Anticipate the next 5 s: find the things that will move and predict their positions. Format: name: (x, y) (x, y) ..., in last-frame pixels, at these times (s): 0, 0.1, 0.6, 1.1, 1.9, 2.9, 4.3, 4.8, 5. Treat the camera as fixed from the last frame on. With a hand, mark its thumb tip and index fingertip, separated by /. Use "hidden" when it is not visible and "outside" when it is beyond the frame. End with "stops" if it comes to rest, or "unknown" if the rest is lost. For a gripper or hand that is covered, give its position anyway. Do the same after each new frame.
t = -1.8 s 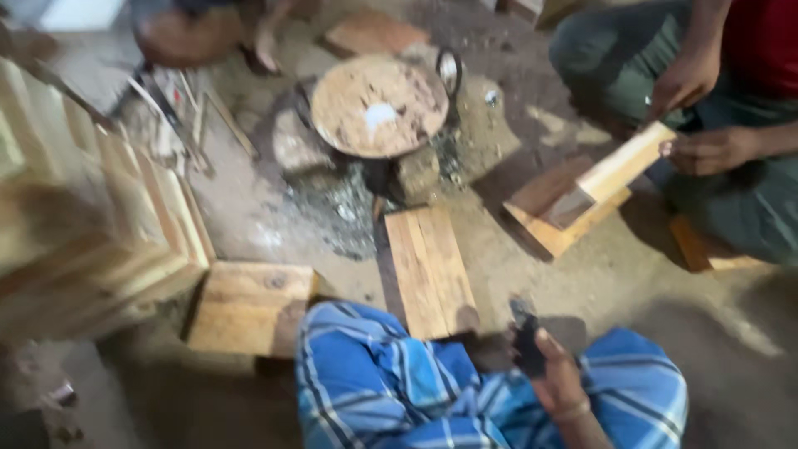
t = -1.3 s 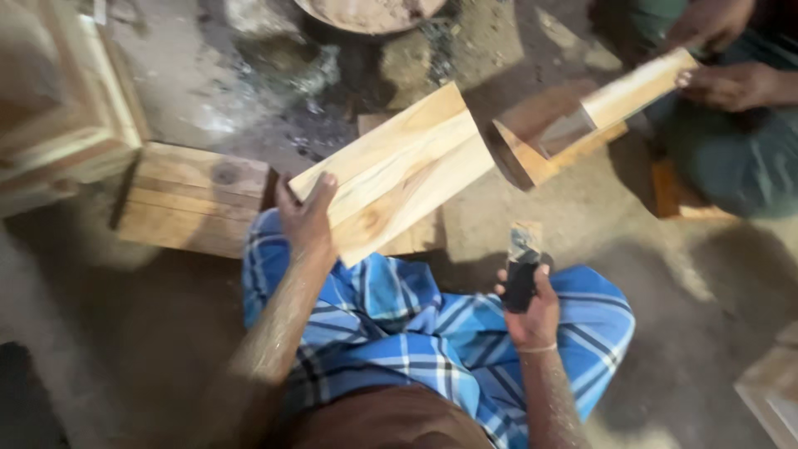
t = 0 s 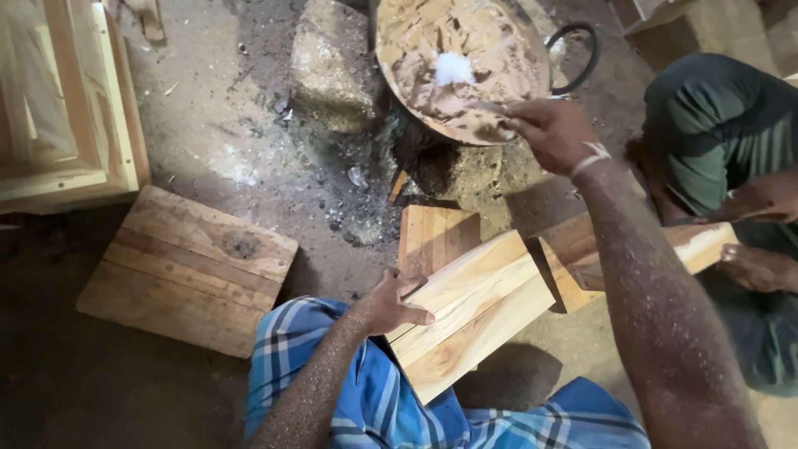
pale wooden box: (464, 312) (466, 314) (460, 307) (453, 307) (476, 297) (464, 308) (464, 300) (468, 288) (468, 289)
black-handled putty knife: (501, 115) (517, 121) (514, 138) (535, 249) (419, 366) (494, 303) (527, 177) (413, 348) (420, 343)
left hand: (432, 324)/(420, 280) (430, 320)/(421, 281) (421, 299)/(413, 288) (414, 291)/(412, 287) (426, 290)/(420, 287) (418, 294)/(416, 292) (414, 287)/(410, 286) stops
right hand: (511, 126)/(503, 115) (535, 133)/(525, 123) (533, 140)/(521, 132) (556, 267)/(534, 239) (421, 399)/(424, 368) (499, 334)/(498, 310) (549, 180)/(544, 172) (420, 385)/(418, 351) (423, 380)/(420, 347)

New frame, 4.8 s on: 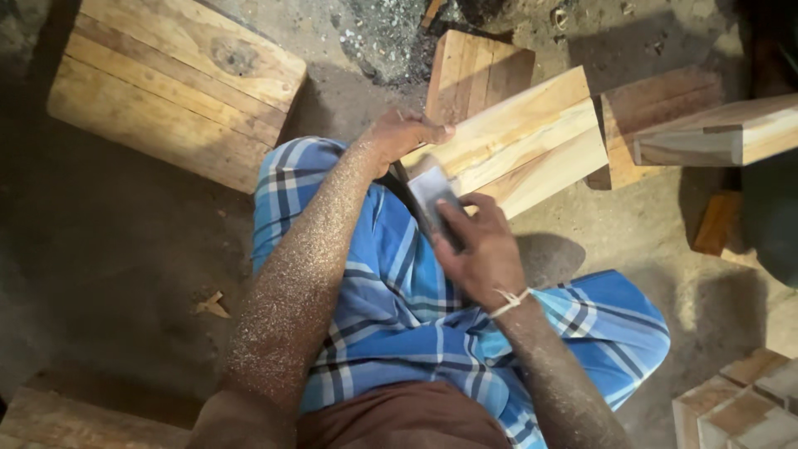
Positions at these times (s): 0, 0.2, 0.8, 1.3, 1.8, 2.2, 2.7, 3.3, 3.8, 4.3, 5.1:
pale wooden box: (509, 152) (509, 154) (497, 165) (493, 166) (486, 166) (493, 167) (493, 167) (491, 164) (495, 172) (489, 176) (516, 171)
black-handled putty knife: (440, 205) (449, 199) (516, 172) (564, 144) (592, 129) (550, 144) (575, 135) outside outside (578, 219) (448, 248)
left hand: (449, 136)/(440, 139) (448, 137)/(439, 140) (447, 141)/(435, 143) (443, 143)/(429, 146) (439, 145)/(424, 146) (439, 142)/(421, 139) (443, 142)/(434, 143) (447, 192)/(421, 187) (468, 107)/(450, 47) (423, 128)/(394, 97) (440, 169)/(421, 170)
right hand: (442, 243)/(445, 207) (447, 238)/(448, 204) (515, 203)/(517, 174) (566, 174)/(567, 150) (587, 162)/(598, 136) (525, 161)/(548, 157) (586, 154)/(577, 133) outside outside (605, 234)/(583, 215) (447, 277)/(453, 244)

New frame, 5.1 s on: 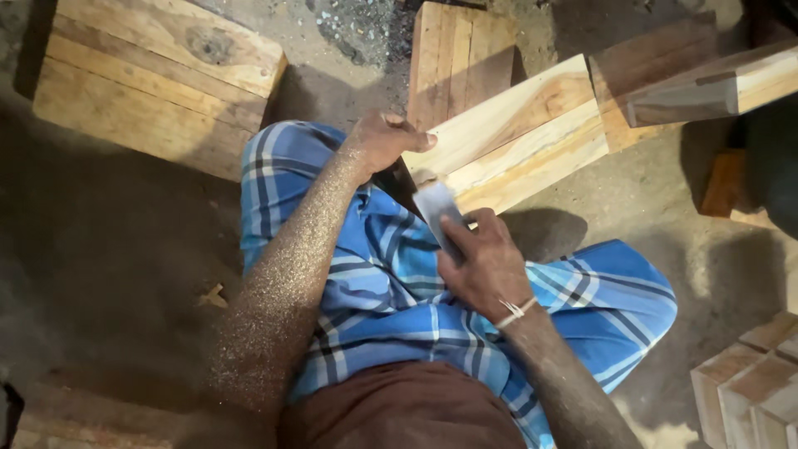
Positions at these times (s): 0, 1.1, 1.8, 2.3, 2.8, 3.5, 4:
pale wooden box: (509, 140) (498, 153) (506, 147) (496, 132) (498, 132) (490, 134) (491, 137)
black-handled putty knife: (443, 221) (542, 160) (427, 226) outside outside (576, 136) (610, 123)
left hand: (431, 144)/(412, 147) (426, 150)/(406, 143) (426, 149)/(407, 145) (426, 109)/(404, 119) (428, 107)/(410, 120) (422, 112)/(408, 118) (420, 111)/(409, 118)
right hand: (443, 251)/(447, 216) (545, 192)/(551, 164) (434, 243)/(452, 219) outside outside (582, 159)/(583, 131) (611, 145)/(617, 119)

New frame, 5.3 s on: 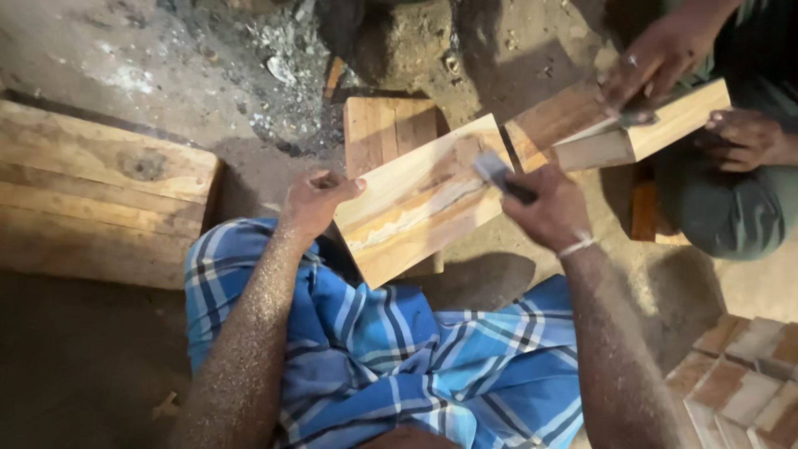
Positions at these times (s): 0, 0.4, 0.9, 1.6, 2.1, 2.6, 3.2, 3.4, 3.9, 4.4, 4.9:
pale wooden box: (421, 200) (424, 202) (421, 202) (424, 201) (401, 183) (413, 190) (406, 193) (407, 193) (408, 193) (404, 187) (404, 184)
black-handled putty knife: (504, 178) (457, 203) (515, 161) (537, 168) (532, 120) outside (452, 138) (448, 103) (452, 176) (473, 233) (468, 333)
left hand: (360, 187)/(346, 195) (358, 188)/(348, 195) (359, 188)/(347, 193) (355, 189)/(346, 194) (394, 283)/(366, 260) (442, 242)/(420, 174) (403, 214)/(383, 181) (402, 210)/(384, 178) (401, 212)/(387, 178) (392, 206)/(380, 173) (437, 195)/(375, 149)
right hand: (501, 193)/(508, 171) (454, 221)/(462, 197) (509, 181)/(520, 164) (551, 192)/(549, 174) (550, 142)/(542, 127) outside (447, 158)/(451, 122) (450, 138)/(446, 110) (476, 216)/(454, 189) (472, 273)/(468, 251) (478, 369)/(474, 351)

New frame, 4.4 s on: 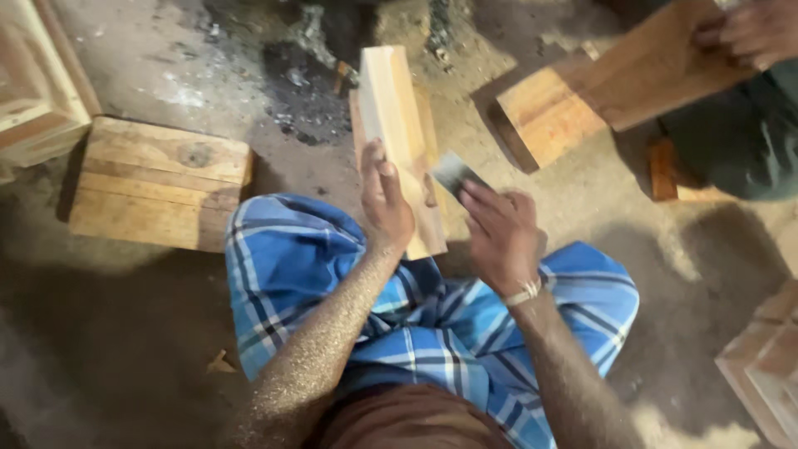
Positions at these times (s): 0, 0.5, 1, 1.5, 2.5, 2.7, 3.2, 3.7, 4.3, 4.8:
pale wooden box: (399, 152) (399, 150) (411, 176) (415, 184) (414, 179) (413, 179) (414, 180) (415, 182) (414, 183) (421, 182)
black-handled putty knife: (460, 181) (470, 278) (537, 246) (432, 125) (469, 254) (473, 220) (486, 305) (449, 305) (447, 173) (424, 144)
left hand: (388, 166)/(379, 145) (430, 158)/(370, 121) (429, 191)/(444, 185) (381, 234)/(399, 185) (378, 234)/(397, 184) (376, 241)/(392, 185) (375, 235)/(390, 185) (378, 232)/(392, 186) (383, 239)/(395, 184) (391, 225)/(405, 193)
right hand: (464, 218)/(457, 197) (483, 313)/(476, 293) (555, 257)/(539, 232) (442, 150)/(436, 119) (480, 277)/(477, 260) (486, 264)/(478, 247) (488, 337)/(489, 311) (476, 354)/(458, 319) (478, 205)/(460, 186) (467, 168)/(435, 156)

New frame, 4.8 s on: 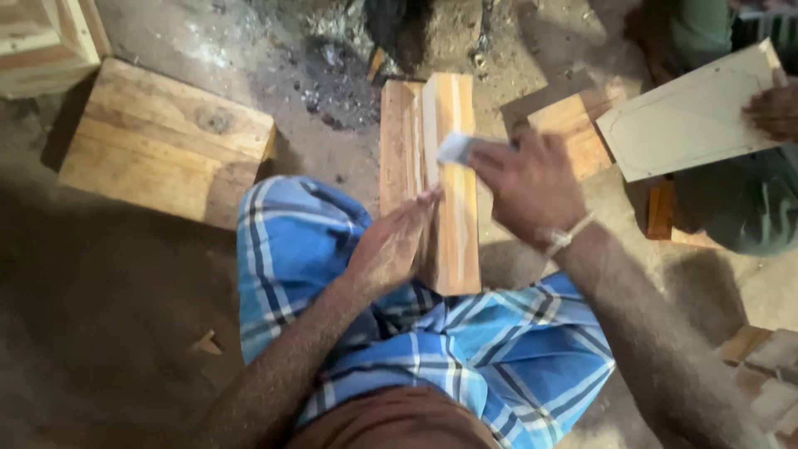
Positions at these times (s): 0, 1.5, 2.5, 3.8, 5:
pale wooden box: (450, 187) (478, 177) (492, 146) (434, 148) (508, 186)
black-handled putty knife: (466, 151) outside (563, 126) (542, 257) (573, 112)
left hand: (413, 225)/(431, 195) (506, 251)/(500, 247) (506, 244)/(484, 130) (435, 144)/(381, 54) (468, 238)/(501, 190)
right hand: (506, 182)/(475, 165) outside (583, 137)/(562, 111) (546, 307)/(546, 276) (573, 158)/(570, 130)

